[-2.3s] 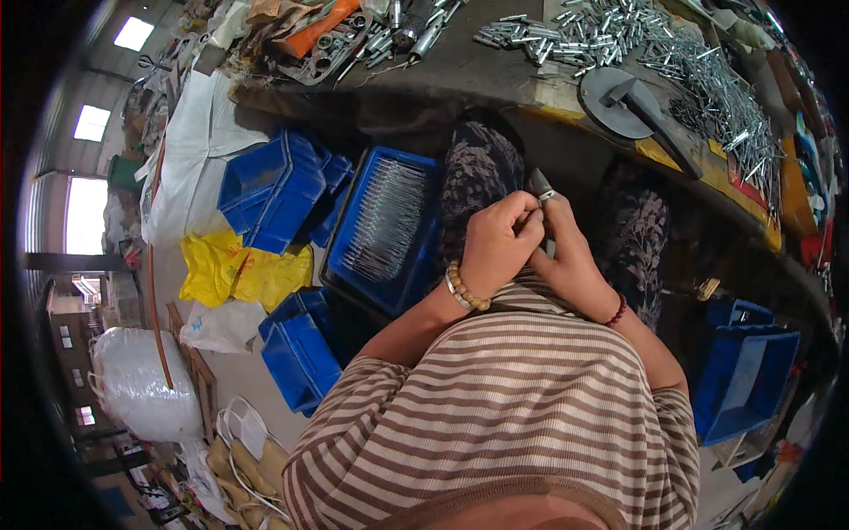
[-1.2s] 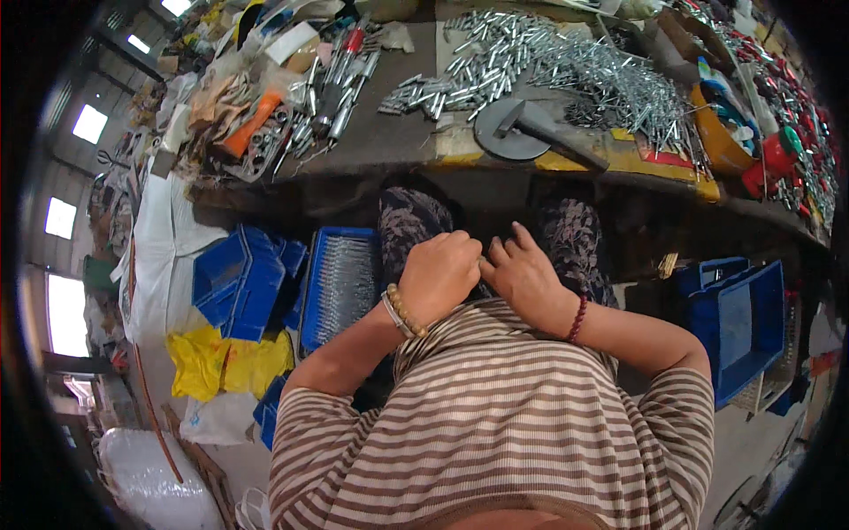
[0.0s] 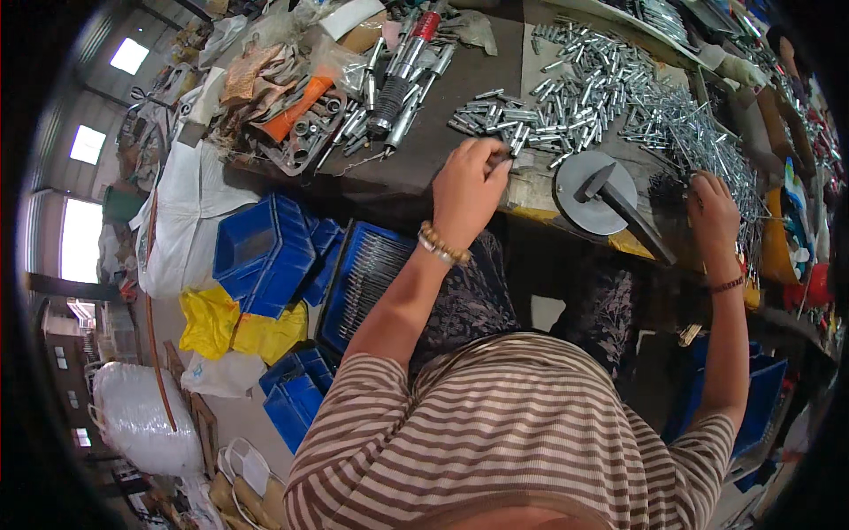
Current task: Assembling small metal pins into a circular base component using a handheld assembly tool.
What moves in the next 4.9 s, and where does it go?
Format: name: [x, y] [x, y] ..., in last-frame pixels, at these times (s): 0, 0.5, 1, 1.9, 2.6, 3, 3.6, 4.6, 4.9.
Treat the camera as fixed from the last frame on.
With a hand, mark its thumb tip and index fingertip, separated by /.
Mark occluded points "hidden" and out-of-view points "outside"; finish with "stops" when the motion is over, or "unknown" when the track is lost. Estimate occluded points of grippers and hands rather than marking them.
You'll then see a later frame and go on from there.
silver metal sleeve: [505, 154] [518, 130] [571, 209] [572, 212] [568, 213] [569, 212] stops
left hand: [506, 165]/[500, 152] [515, 138]/[518, 126] [569, 216]/[568, 206] [566, 218]/[565, 206] [565, 217]/[565, 208] [565, 215]/[566, 207] [564, 214]/[565, 206] [559, 211]/[563, 202] [557, 208]/[564, 201]
right hand: [693, 190]/[694, 182] [644, 237]/[654, 228] [619, 230]/[619, 221] [606, 225]/[613, 217] [639, 223]/[648, 210] [668, 209]/[675, 200] [672, 203]/[681, 193] [579, 210]/[570, 185] [597, 218]/[597, 192]

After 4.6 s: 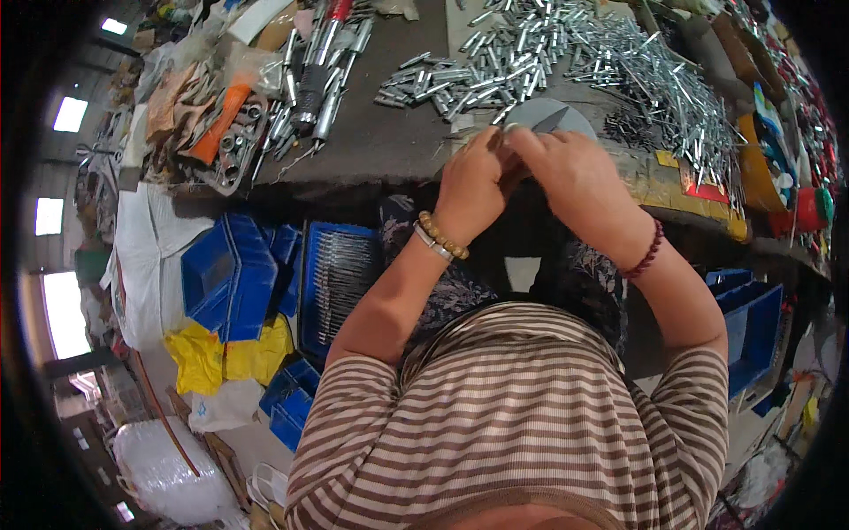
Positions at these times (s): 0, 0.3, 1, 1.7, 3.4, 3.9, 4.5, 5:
black-handled hammer: [554, 126] [554, 126] [589, 160] [576, 170] [589, 143] [584, 165] [594, 160] [587, 137]
left hand: [515, 170]/[517, 159] [513, 167]/[519, 158] [527, 169]/[524, 162] [522, 169]/[524, 157] [527, 173]/[539, 157] [522, 170]/[522, 156] [521, 170]/[518, 158] [520, 173]/[538, 154]
right hand: [536, 165]/[521, 139] [559, 170]/[553, 143] [610, 190]/[610, 171] [604, 195]/[598, 183] [611, 172]/[612, 154] [609, 193]/[603, 176] [614, 195]/[609, 177] [607, 162]/[606, 139]

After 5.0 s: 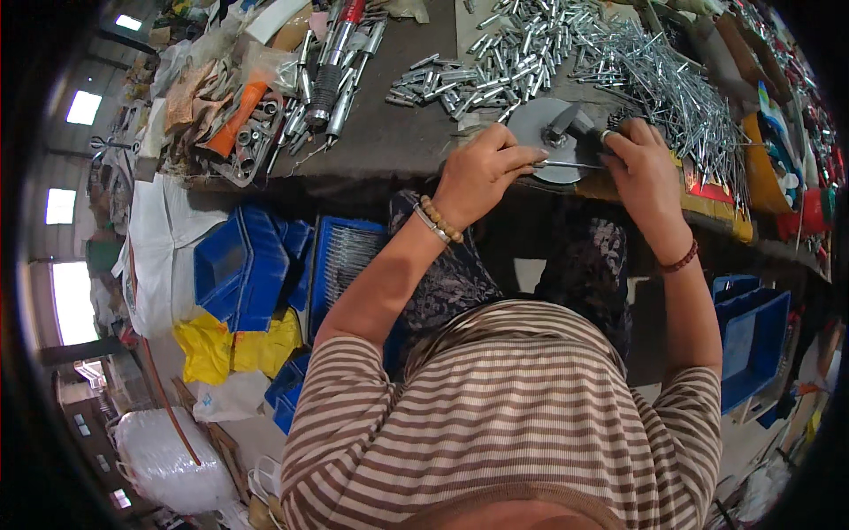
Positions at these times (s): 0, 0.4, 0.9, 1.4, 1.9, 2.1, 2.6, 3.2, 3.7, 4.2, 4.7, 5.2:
black-handled hammer: [589, 135] [585, 136] [582, 137] [604, 147] [587, 133] [597, 141] stops
silver metal sleeve: [536, 163] [536, 164] [538, 164] [538, 163] [538, 166] [538, 169] [527, 167] [358, 255] hidden hidden hidden hidden
thin metal rod: [574, 166] [565, 170] [562, 169] [575, 173] [570, 173] [562, 185] [542, 207] [389, 275] hidden hidden hidden hidden
left hand: [525, 170]/[542, 152] [523, 170]/[541, 153] [524, 170]/[542, 155] [524, 168]/[525, 157] [526, 169]/[529, 158] [525, 172]/[527, 155] [521, 183]/[502, 150] [371, 256]/[370, 259] [346, 302]/[335, 302] [326, 228]/[318, 228] [464, 112]/[461, 86] [477, 133]/[476, 119]
right hand: [610, 161]/[609, 138] [593, 179]/[597, 166] [591, 176]/[592, 161] [624, 179]/[621, 158] [603, 165]/[599, 148] [586, 202]/[593, 193] [544, 233]/[548, 226] [521, 253]/[515, 235] [516, 257]/[510, 246] [510, 270]/[509, 264] [533, 262]/[535, 249] [693, 147]/[704, 136]

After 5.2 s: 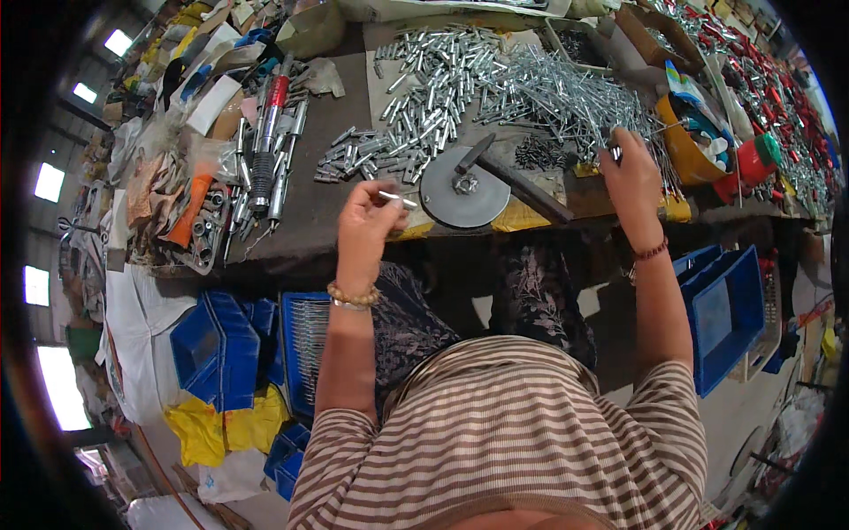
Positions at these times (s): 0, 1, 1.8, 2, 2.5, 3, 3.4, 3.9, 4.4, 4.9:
silver metal sleeve: [397, 199] [445, 211] [451, 211] [450, 216] [449, 212] [456, 218] hidden hidden hidden hidden
left hand: [394, 199]/[391, 185] [442, 217]/[437, 208] [444, 217]/[440, 208] [444, 223]/[439, 214] [445, 219]/[441, 212] [450, 227]/[446, 221] [430, 219]/[434, 212] [431, 224]/[436, 216] [425, 221]/[429, 219] [424, 222]/[427, 217]
right hand: [605, 151]/[614, 137] [506, 216]/[505, 208] [501, 207]/[496, 205] [491, 212]/[484, 213] [561, 170]/[567, 159] [539, 171]/[546, 164] [462, 203]/[456, 193] [464, 214]/[457, 197] [461, 210]/[448, 190] [461, 226]/[444, 211]

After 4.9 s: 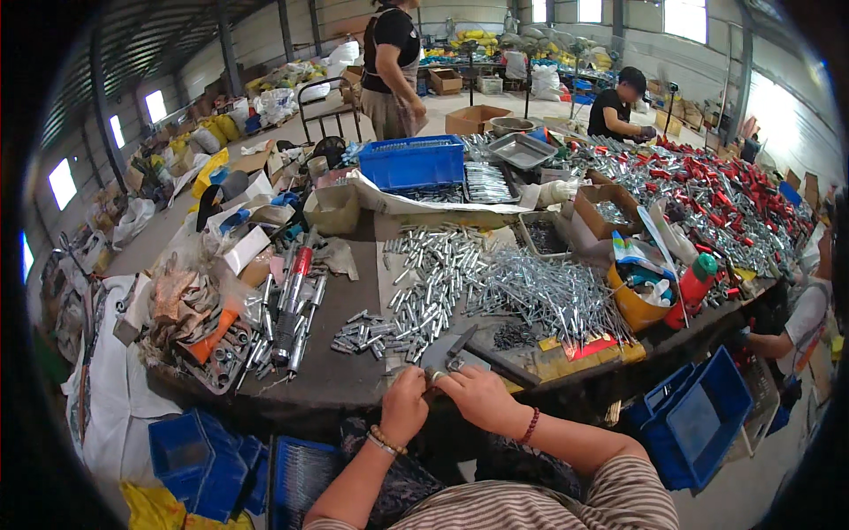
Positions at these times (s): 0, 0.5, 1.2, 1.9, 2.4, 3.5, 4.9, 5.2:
black-handled hammer: [491, 358] [483, 349] [473, 362] stops
silver metal sleeve: hidden [450, 376] [449, 382] [446, 381] [410, 398] hidden hidden hidden
thin metal rod: hidden [471, 376] [474, 379] [467, 403] [432, 432] hidden hidden hidden
left hand: [423, 390]/[426, 385] [445, 381]/[442, 377] [445, 388]/[440, 385] [447, 399]/[435, 374] [417, 412]/[395, 394] [283, 456]/[273, 456] [430, 374]/[426, 366] [433, 376]/[430, 367]
right hand: [454, 392]/[441, 381] [508, 354]/[506, 342] [503, 381]/[494, 368] [476, 419]/[480, 410] [455, 438]/[451, 422] [450, 456]/[445, 448] [547, 322]/[547, 325] [544, 325]/[547, 317]

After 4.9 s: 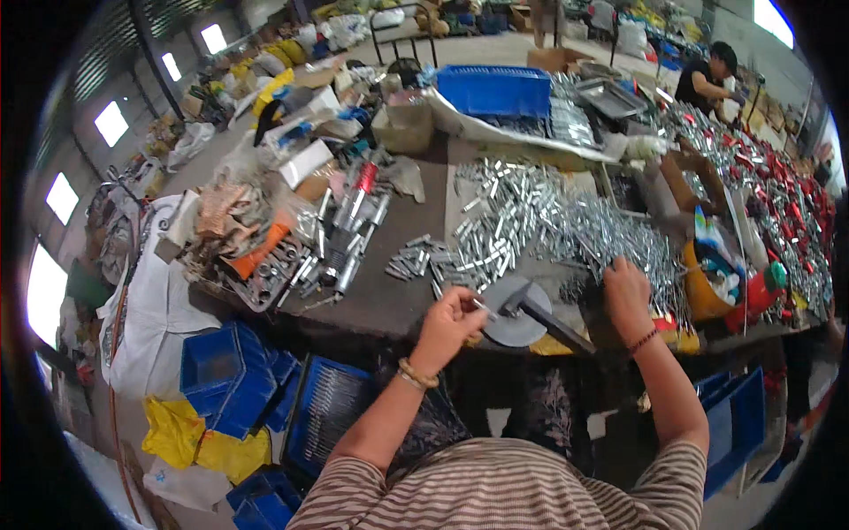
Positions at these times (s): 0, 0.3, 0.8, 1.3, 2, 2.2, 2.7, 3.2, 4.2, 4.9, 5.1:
silver metal sleeve: [483, 309] [484, 307] [486, 314] [496, 319] [496, 323] [497, 324] [493, 325] [495, 324] [499, 324] stops
thin metal rod: hidden hidden [598, 296] [542, 311] [519, 326] [518, 326] [525, 328] [527, 327] [528, 327] [520, 325] [519, 325]
left hand: [484, 311]/[481, 301] [485, 313]/[485, 303] [486, 322]/[483, 312] [493, 324]/[488, 316] [488, 326]/[486, 318] stops
right hand: [612, 279]/[612, 283] [610, 282]/[616, 275] [595, 300]/[598, 291] [536, 319]/[541, 308] [539, 332]/[541, 326] [538, 329]/[540, 324] [586, 316]/[592, 310] [594, 297]/[603, 293] [595, 297]/[602, 286] [516, 317]/[517, 290] [518, 319]/[518, 291]

